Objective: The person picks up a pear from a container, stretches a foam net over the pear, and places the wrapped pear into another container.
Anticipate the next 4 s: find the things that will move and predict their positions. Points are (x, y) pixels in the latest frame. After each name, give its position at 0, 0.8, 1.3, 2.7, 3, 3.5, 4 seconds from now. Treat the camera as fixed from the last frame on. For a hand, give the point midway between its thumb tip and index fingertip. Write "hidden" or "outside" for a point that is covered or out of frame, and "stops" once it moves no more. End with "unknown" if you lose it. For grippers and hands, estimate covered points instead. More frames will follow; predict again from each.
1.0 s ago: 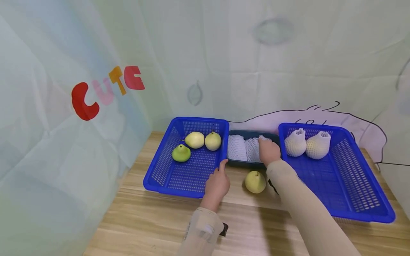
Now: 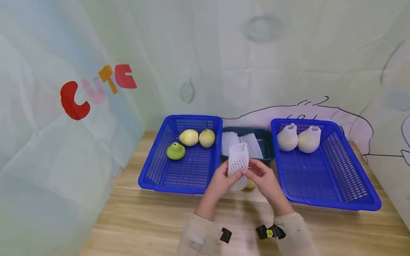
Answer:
yellow pear: (250, 183) hidden hidden (253, 147) (252, 151) (253, 153) (249, 155)
white foam net: (238, 166) (235, 175) (236, 175) (230, 166) stops
left hand: (232, 165) (216, 167) (227, 168) (222, 171) stops
right hand: (237, 164) (244, 167) (241, 164) (247, 144) (245, 147) (245, 148) (240, 149)

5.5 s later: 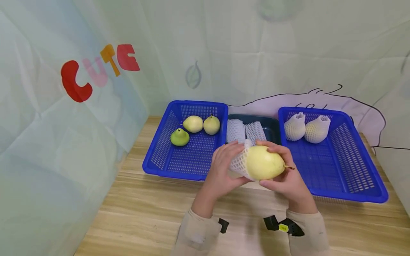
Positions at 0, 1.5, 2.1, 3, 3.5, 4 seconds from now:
yellow pear: (264, 163) (255, 162) (245, 161) (253, 172) (248, 188) (242, 197)
white foam net: (242, 160) (252, 190) (242, 188) (256, 188) (245, 192) (239, 196)
left hand: (240, 163) (237, 149) (232, 151) (223, 158) (214, 157) (213, 157)
right hand: (254, 164) (260, 149) (256, 169) (255, 155) (240, 164) (237, 171)

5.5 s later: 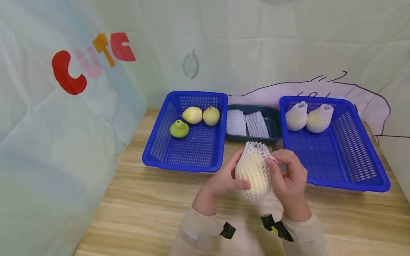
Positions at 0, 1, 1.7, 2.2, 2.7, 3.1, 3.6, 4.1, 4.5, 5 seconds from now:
yellow pear: (253, 173) (253, 161) (251, 166) (249, 176) (248, 172) (244, 168) (247, 167) (251, 164) (251, 164) (253, 171)
white foam net: (253, 172) (253, 160) (251, 167) (248, 177) (246, 173) (245, 171) (248, 169) (249, 165) (251, 165) (252, 173)
left hand: (243, 162) (228, 145) (235, 151) (237, 152) (234, 146) (234, 148) (232, 147) (230, 146) (237, 151) (241, 150)
right hand: (262, 159) (244, 161) (242, 158) (237, 173) (236, 170) (233, 168) (233, 165) (237, 161) (241, 161) (242, 170)

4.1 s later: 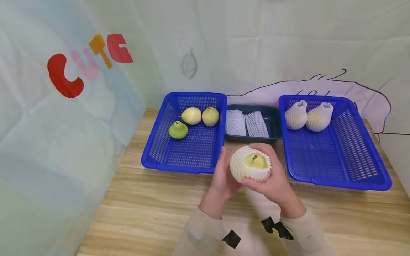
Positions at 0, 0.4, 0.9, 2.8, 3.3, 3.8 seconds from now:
yellow pear: (250, 165) (250, 165) (253, 172) (299, 129) (296, 133) (297, 132)
white foam net: (249, 166) (250, 166) (252, 174) (299, 130) (295, 134) (296, 133)
left hand: (229, 146) (237, 152) (240, 151) (213, 151) stops
right hand: (236, 162) (240, 162) (241, 171) (290, 128) (286, 132) (290, 130)

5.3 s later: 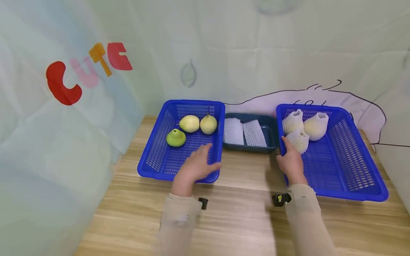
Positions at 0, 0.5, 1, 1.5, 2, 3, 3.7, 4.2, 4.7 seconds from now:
yellow pear: (208, 124) (208, 124) (210, 125) (209, 130) (208, 135) (213, 125) (237, 141) (249, 146) (251, 157)

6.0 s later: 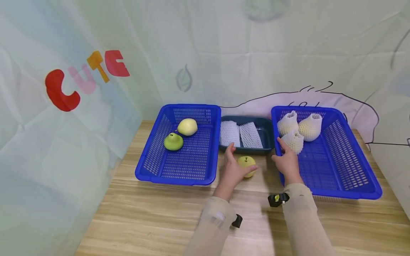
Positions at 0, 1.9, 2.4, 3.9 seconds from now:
white foam net: (250, 135) hidden (249, 132) (235, 160)
left hand: (236, 153) (208, 154) (208, 153) (219, 156)

